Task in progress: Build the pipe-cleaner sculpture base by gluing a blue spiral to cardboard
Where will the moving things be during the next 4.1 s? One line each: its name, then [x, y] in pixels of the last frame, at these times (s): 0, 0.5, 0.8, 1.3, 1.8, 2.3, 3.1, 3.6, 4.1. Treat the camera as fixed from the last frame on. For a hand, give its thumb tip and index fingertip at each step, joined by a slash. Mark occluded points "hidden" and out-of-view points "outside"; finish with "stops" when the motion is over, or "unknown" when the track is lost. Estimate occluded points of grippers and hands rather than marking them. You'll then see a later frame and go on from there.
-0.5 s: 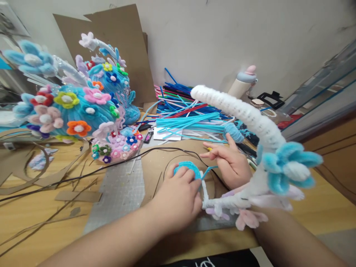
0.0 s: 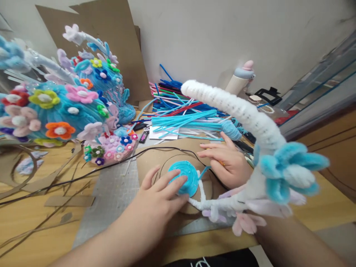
white pipe-cleaner flower sculpture on cardboard base: [259, 182] [250, 184] [248, 184] stops
left hand: [177, 203]/[191, 196] [168, 195]/[190, 199] [168, 186]/[189, 187] [177, 186]/[171, 187] [177, 186]/[175, 185] [176, 179]/[175, 183] [168, 171]/[156, 189] [147, 164]/[155, 144] [179, 210]/[183, 204]

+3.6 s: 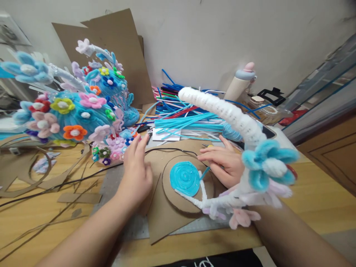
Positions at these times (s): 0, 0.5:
left hand: [150, 164]/[158, 145] [181, 208]/[185, 203]

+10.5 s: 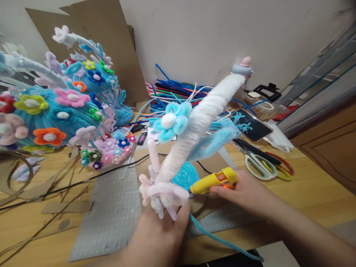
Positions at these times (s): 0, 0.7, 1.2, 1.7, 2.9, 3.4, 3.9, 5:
yellow hot glue gun: [216, 181] [222, 181] [225, 181] hidden [228, 184] [230, 182] hidden [228, 155]
left hand: [170, 212]/[184, 197] [170, 212]/[186, 197] [170, 210]/[185, 197] [169, 212]/[185, 198] [171, 211]/[186, 199] [172, 211]/[187, 199] [171, 211]/[187, 197] [177, 209]/[185, 195]
right hand: [209, 188]/[209, 188] [214, 188]/[218, 189] [216, 188]/[218, 188] unknown

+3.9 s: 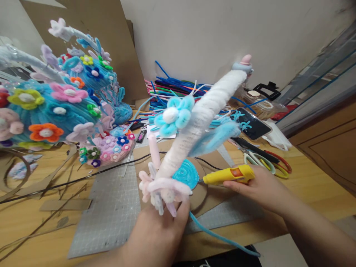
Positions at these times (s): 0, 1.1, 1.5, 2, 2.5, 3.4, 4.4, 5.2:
left hand: [171, 208]/[186, 195] [176, 206]/[184, 193] [171, 209]/[182, 194] [165, 209]/[179, 191] [170, 206]/[182, 191] [186, 214]/[187, 191] [190, 215]/[190, 190] [189, 214]/[188, 191]

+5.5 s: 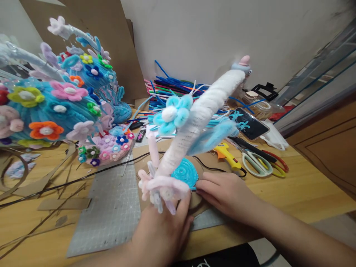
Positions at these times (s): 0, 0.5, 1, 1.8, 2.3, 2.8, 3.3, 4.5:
white pipe-cleaner flower sculpture on cardboard base: [175, 154] [177, 153] [179, 152] [183, 151] [184, 150] [184, 151] [181, 152] [179, 151]
left hand: [189, 212]/[188, 189] [187, 213]/[187, 189] [189, 213]/[187, 189] [189, 215]/[188, 186] [188, 214]/[188, 186] [188, 214]/[188, 190] [183, 213]/[185, 195] [194, 228]/[191, 236]

